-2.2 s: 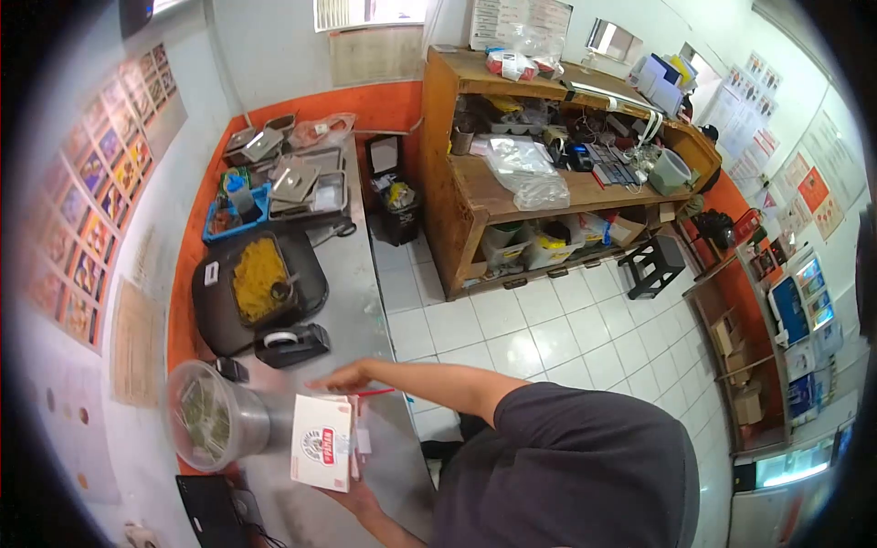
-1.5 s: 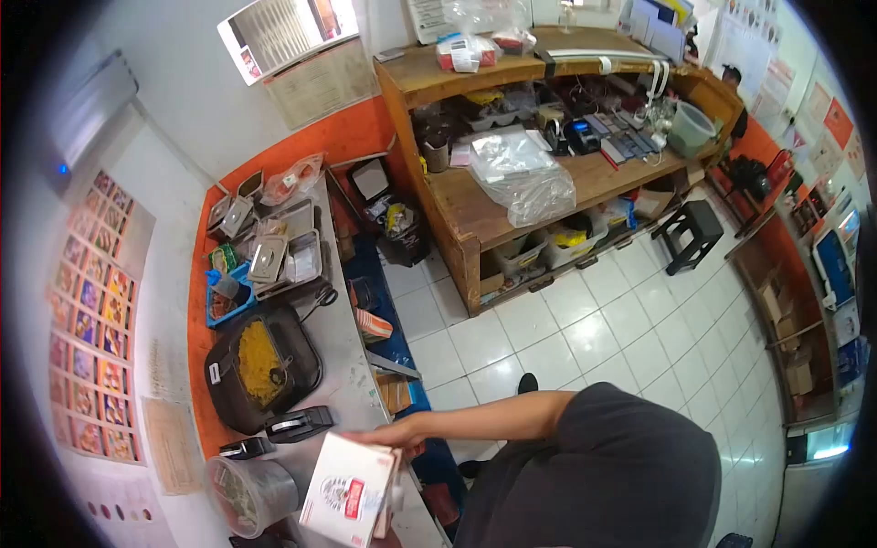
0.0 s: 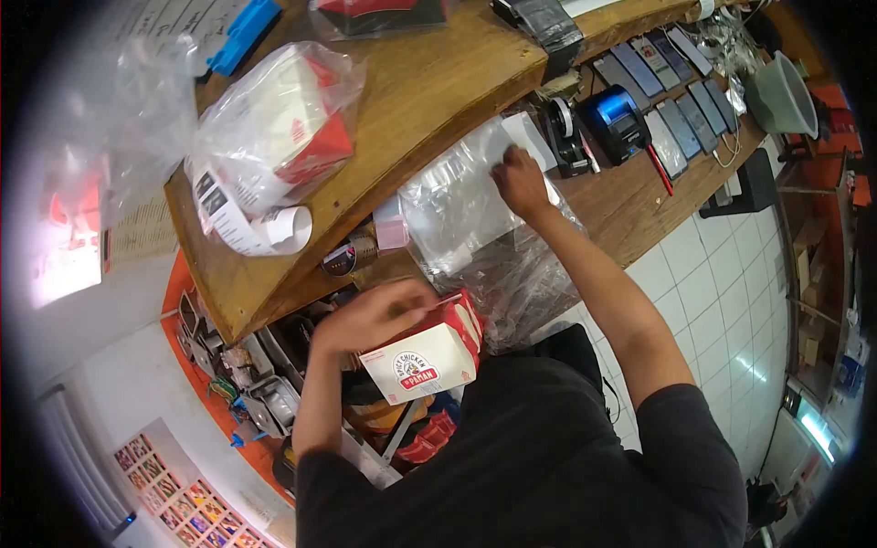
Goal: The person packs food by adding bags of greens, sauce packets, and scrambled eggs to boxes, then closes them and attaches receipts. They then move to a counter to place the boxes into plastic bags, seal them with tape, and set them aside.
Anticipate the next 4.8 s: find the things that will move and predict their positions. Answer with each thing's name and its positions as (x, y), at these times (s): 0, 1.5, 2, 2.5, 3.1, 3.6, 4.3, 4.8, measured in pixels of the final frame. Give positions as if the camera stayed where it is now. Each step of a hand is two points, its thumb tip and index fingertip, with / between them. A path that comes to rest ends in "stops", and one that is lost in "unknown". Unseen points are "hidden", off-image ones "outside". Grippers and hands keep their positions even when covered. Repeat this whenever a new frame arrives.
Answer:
red and white food box: (449, 333) (428, 342) stops
red and white food box with receipt: (459, 318) (613, 516) stops
red and white food box: (467, 307) (446, 323) stops
large clear plastic bag: hidden (501, 227) (524, 248) (718, 345) (769, 472) (707, 415) (724, 481) (759, 454)
left hand: (423, 314)/(429, 305) (487, 196)/(486, 196) (506, 221)/(499, 220) (725, 469)/(738, 463) unknown
right hand: (495, 175)/(502, 174) (499, 241)/(492, 217) (494, 260)/(485, 223) (648, 337)/(633, 277) (769, 429)/(772, 413) (774, 435)/(773, 427) (736, 469)/(736, 453) (769, 464)/(770, 451)

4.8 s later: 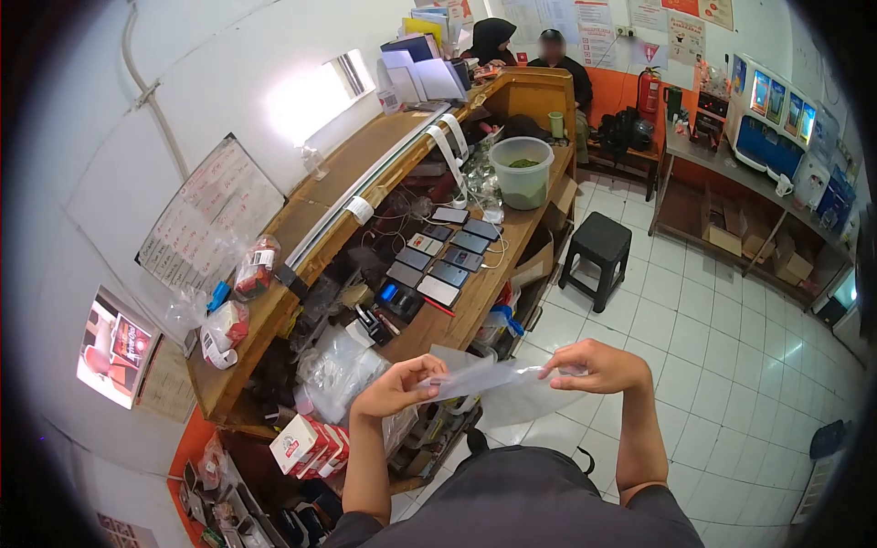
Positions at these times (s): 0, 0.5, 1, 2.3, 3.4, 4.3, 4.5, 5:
large clear plastic bag: (496, 385) (504, 346) (472, 323) (501, 377) (459, 395) (480, 404) (497, 390) (495, 357)
left hand: (439, 391)/(446, 376) (423, 365)/(413, 332) (435, 361)/(407, 320) (500, 392)/(482, 349) (440, 380)/(431, 383) (476, 389)/(477, 379) (479, 394)/(484, 374) (438, 364)/(408, 380)
right hand: (554, 385)/(545, 377) (593, 387)/(574, 366) (597, 362)/(568, 322) (512, 379)/(521, 363) (494, 390)/(500, 391) (507, 373)/(517, 375) (516, 375)/(526, 371) (562, 330)/(574, 326)

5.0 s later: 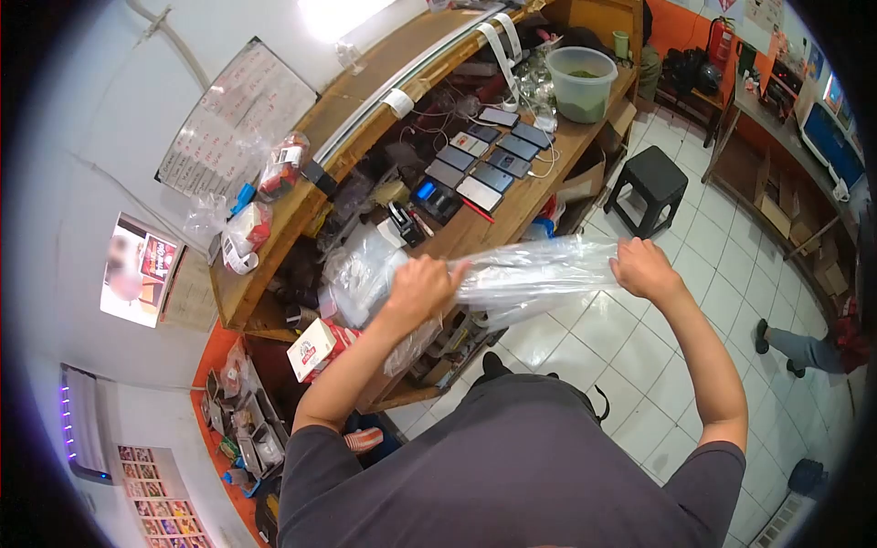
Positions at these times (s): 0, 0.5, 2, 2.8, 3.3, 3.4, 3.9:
large clear plastic bag: (534, 277) (557, 223) (504, 309) (411, 271) (381, 265) (393, 268) (363, 279)
left hand: (470, 275)/(435, 290) (547, 230)/(556, 211) (425, 257)/(426, 248) (352, 308)/(354, 291) (357, 320)/(340, 283) (354, 320)/(329, 286) (359, 342)/(353, 323)
right hand: (611, 260)/(624, 258) (623, 253)/(623, 215) (583, 308)/(577, 298) (517, 266)/(499, 201) (409, 271)/(396, 251) (442, 274)/(432, 260) (314, 372)/(285, 346)

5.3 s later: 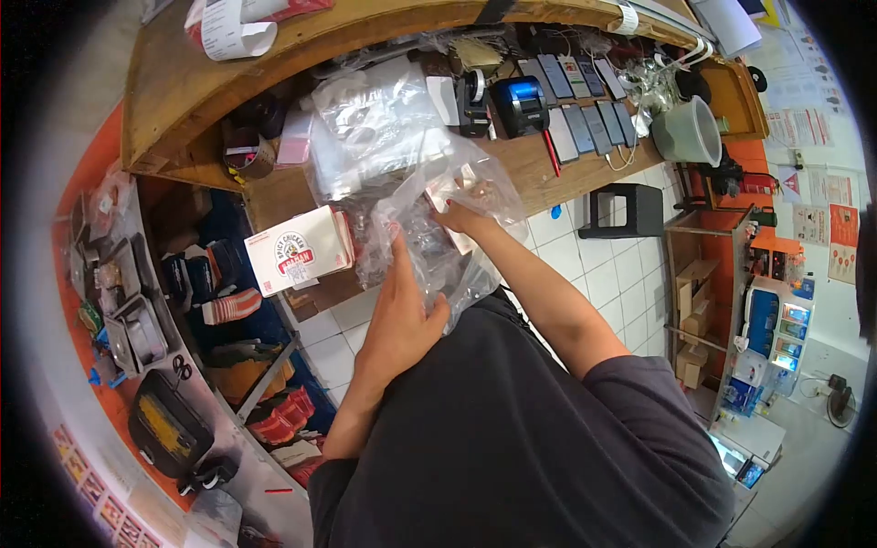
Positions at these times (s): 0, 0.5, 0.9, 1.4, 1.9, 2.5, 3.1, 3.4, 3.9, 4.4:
red and white food box: (459, 203) (408, 251) (408, 251) (408, 251) (408, 251) (408, 251) hidden hidden hidden hidden
red and white food box: (295, 251) (302, 243) (317, 165) (429, 232) (414, 227) (406, 231) stops
red and white food box with receipt: (312, 275) (312, 275) (312, 275) (312, 275) (312, 275) (286, 227) (469, 222) (459, 208) (469, 198) (469, 198)
red and white food box: (322, 236) (322, 236) (322, 236) (322, 236) (322, 236) (322, 236) (322, 236) (322, 236) (311, 240) (483, 238)
large clear plastic bag: (449, 226) (462, 226) (433, 235) (427, 230) (419, 232) (435, 240) (453, 235) (435, 228) stops
left hand: (439, 296)/(390, 228) (413, 315)/(380, 263) (366, 302)/(342, 271) (390, 299)/(351, 240) (390, 301)/(339, 240) (402, 332)/(376, 279) (425, 310)/(399, 229) (410, 299)/(360, 226) (403, 356)/(387, 304) (397, 302)/(355, 232)
right hand: (431, 215)/(444, 189) (290, 289)/(275, 242) (318, 210)/(271, 159) (416, 281)/(419, 193) (400, 256)/(421, 239) (301, 257)/(274, 176) (435, 223)/(474, 169) (430, 222)/(467, 168) (308, 271)/(277, 220) (439, 244)/(447, 187)

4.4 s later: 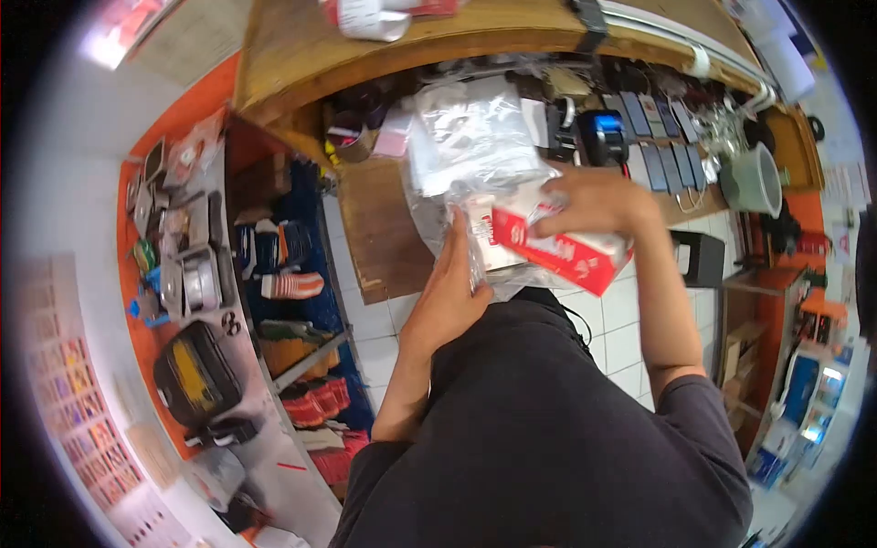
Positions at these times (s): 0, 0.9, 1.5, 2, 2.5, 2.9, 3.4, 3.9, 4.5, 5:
red and white food box: (565, 247) (497, 230) stops
large clear plastic bag: (518, 233) (546, 216) (546, 216) (539, 209) (544, 218) stops
small clear plastic bags: hidden (414, 114) (478, 111) (565, 143) (489, 104) (508, 115) (522, 113) (518, 147) (573, 133) (561, 138)
left hand: (483, 284)/(458, 211) (430, 120)/(418, 116) (457, 125)/(458, 122) (400, 125)/(393, 122) (437, 99)/(437, 99) (472, 90)/(470, 96) (465, 94)/(465, 96) (392, 161)/(378, 161) (443, 117)/(436, 119) (492, 128)/(495, 114)
right hand: (533, 233)/(542, 190) (630, 237)/(625, 235) (505, 122)/(503, 94) (570, 139)/(573, 141) (534, 117)/(532, 108) (543, 123)/(541, 115) (569, 128)/(562, 120) (567, 149)/(560, 136) (593, 160)/(590, 150) (594, 162)/(591, 149)

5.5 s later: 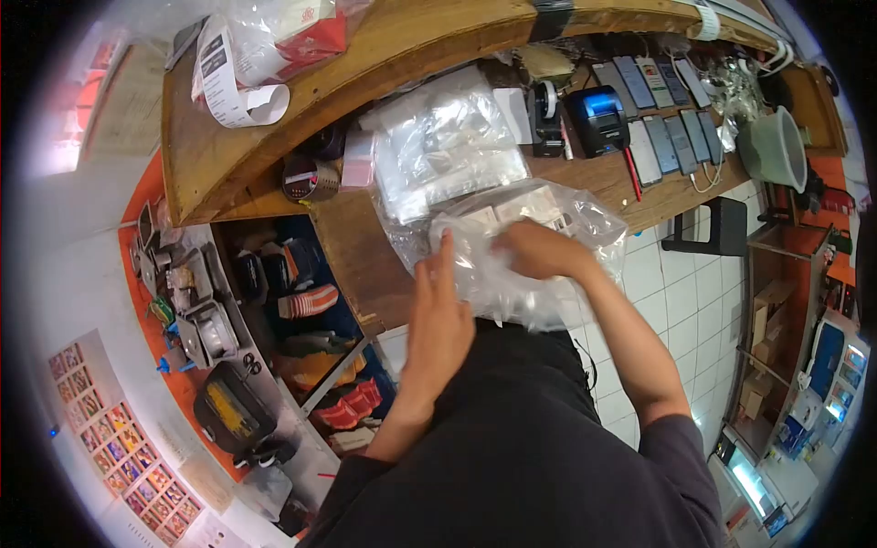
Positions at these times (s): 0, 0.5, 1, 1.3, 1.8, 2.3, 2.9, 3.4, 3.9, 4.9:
large clear plastic bag: (528, 253) (511, 251) (549, 309) (480, 249) (484, 244) (500, 244) (510, 243) (511, 239) (504, 247) (493, 242)
left hand: (466, 298)/(449, 235) (457, 352)/(455, 334) (472, 352)/(439, 310) (485, 320)/(453, 285) (493, 265)/(470, 239) (532, 228)/(494, 199) (533, 228)/(529, 217) (526, 234)/(521, 221) (504, 262)/(504, 241) (445, 267)/(452, 249)
right hand: (516, 260)/(502, 249) (466, 214)/(457, 186) (642, 308)/(626, 293) (603, 290)/(591, 214) (508, 254)/(503, 233) (512, 274)/(492, 247) (577, 65)/(576, 52) (595, 49)/(596, 50) (524, 235)/(523, 232) (517, 244)/(506, 237)

